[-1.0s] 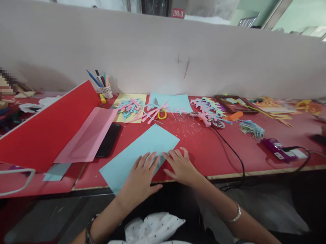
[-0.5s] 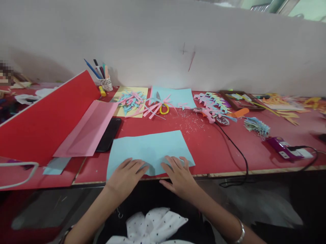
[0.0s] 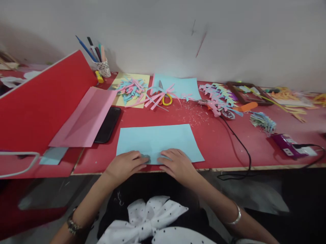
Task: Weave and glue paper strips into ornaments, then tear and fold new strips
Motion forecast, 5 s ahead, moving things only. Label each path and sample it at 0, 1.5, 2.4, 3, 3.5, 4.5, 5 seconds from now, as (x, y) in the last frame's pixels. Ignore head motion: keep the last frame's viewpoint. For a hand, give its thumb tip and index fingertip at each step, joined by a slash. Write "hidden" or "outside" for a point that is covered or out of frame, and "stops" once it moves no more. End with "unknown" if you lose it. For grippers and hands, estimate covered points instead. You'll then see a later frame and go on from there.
left hand: (144, 162)/(147, 161) (135, 154)/(129, 160) (132, 152)/(127, 160) (127, 153)/(121, 163) (149, 167)/(151, 154) (155, 175)/(152, 154) (173, 173)/(171, 151)
right hand: (159, 166)/(158, 162) (148, 151)/(153, 155) (152, 149)/(158, 151) (153, 148)/(159, 152) (153, 148)/(158, 151) (173, 143)/(177, 148) (181, 143)/(184, 147)

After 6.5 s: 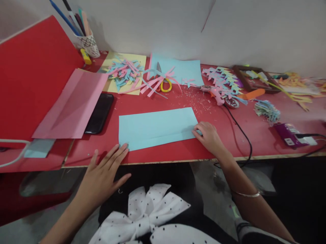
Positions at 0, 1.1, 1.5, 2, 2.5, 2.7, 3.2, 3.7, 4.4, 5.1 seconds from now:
light blue paper sheet: (158, 127) (159, 128) (147, 127) (152, 126) (150, 129) (150, 128) (150, 127) (150, 129) (154, 130) (157, 133)
left hand: (129, 171)/(130, 147) (129, 170)/(128, 149) (160, 146)/(161, 134) (154, 138)/(150, 141) (150, 136)/(149, 139) (149, 135)/(148, 140) (148, 134)/(146, 140) (162, 135)/(160, 137) (122, 138)/(121, 143) (124, 139)/(126, 139)
right hand: (193, 130)/(193, 133) (194, 147)/(190, 135) (174, 138)/(170, 132) (170, 135)/(168, 138) (164, 134)/(164, 138) (179, 133)/(179, 136) (203, 125)/(199, 130) (165, 134)/(167, 140) (168, 136)/(172, 142) (176, 138)/(174, 139)

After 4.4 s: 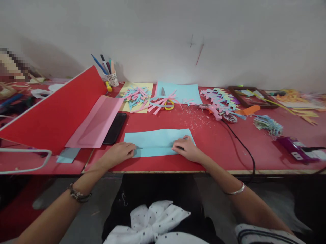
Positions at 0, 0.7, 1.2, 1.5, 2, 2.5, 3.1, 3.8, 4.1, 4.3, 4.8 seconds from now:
light blue paper sheet: (158, 142) (161, 145) (165, 144) (164, 144) (163, 146) (162, 147) (155, 145) (154, 146) (158, 146) (160, 146) (158, 140)
left hand: (130, 149)/(130, 154) (133, 148)/(134, 149) (155, 159)/(152, 159) (154, 155)/(151, 157) (153, 154)/(150, 159) (151, 154)/(147, 159) (142, 150)/(140, 155) (142, 152)/(141, 157) (129, 154)/(128, 160) (123, 152)/(121, 158) (154, 169)/(156, 152)
right hand: (170, 147)/(174, 153) (177, 149)/(176, 150) (160, 151)/(159, 153) (157, 156)/(157, 158) (179, 152)/(181, 156) (197, 150)/(199, 154) (173, 149)/(172, 145) (165, 151)/(168, 155) (169, 151)/(173, 156) (172, 150)/(175, 155) (157, 151)/(157, 144)

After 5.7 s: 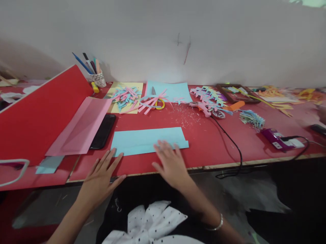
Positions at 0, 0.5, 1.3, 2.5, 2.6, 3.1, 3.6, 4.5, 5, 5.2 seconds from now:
light blue paper sheet: (148, 141) (149, 141) (141, 143) (127, 168) (135, 166) (167, 151) (160, 126) (158, 146) (164, 161) (166, 159)
left hand: (123, 173)/(122, 154) (122, 175)/(120, 153) (142, 152)/(146, 150) (147, 144)/(141, 152) (137, 143)/(133, 151) (132, 157)/(136, 132) (130, 143)/(132, 148) (131, 154)/(124, 135) (137, 134)/(137, 134) (139, 139)/(138, 145)
right hand: (156, 159)/(154, 145) (182, 155)/(184, 141) (175, 148)/(171, 150) (153, 148)/(162, 153) (159, 146)/(169, 153) (173, 135)/(177, 140) (182, 103)/(172, 105) (165, 128)/(163, 120) (163, 145)/(153, 147) (154, 147)/(150, 142)

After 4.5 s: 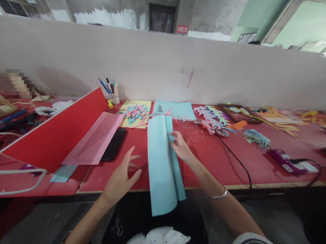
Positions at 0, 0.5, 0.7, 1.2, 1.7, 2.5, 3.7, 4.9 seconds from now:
light blue paper sheet: (164, 161) (169, 177) (172, 174) (180, 174) (180, 170) stops
left hand: (139, 167)/(134, 148) (146, 148)/(145, 148) (147, 152)/(145, 159) (144, 158)/(146, 148) (148, 165)/(142, 162) (146, 166)/(145, 154) stops
right hand: (171, 144)/(169, 136) (170, 160)/(159, 162) (161, 162)/(157, 156) (152, 162)/(151, 158) (147, 161)/(148, 154) (145, 149)/(151, 150) (147, 147)/(152, 150) (154, 152)/(160, 150)

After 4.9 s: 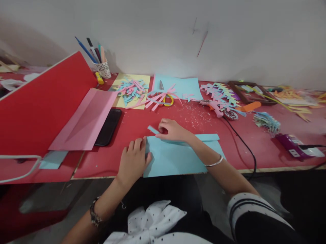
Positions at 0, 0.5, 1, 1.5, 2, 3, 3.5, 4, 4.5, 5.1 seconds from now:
light blue paper sheet: (183, 155) (176, 156) (176, 156) (176, 156) (174, 156) (167, 157) (164, 159) (160, 159) (159, 159) (156, 159)
left hand: (146, 151)/(144, 138) (152, 149)/(153, 140) (154, 149)/(154, 137) (154, 149)/(154, 137) (151, 149)/(153, 138) (143, 151)/(145, 138) (139, 152)/(141, 139) (135, 152)/(137, 139) (134, 153)/(136, 140) (131, 153)/(132, 140)
right hand: (155, 136)/(162, 134) (151, 133)/(158, 136) (155, 133)/(162, 137) (157, 130)/(163, 134) (162, 136)/(166, 138) (164, 139)/(170, 140) (166, 134)/(171, 139) (166, 141)/(173, 139) (168, 135)/(176, 138) (173, 137)/(178, 139)

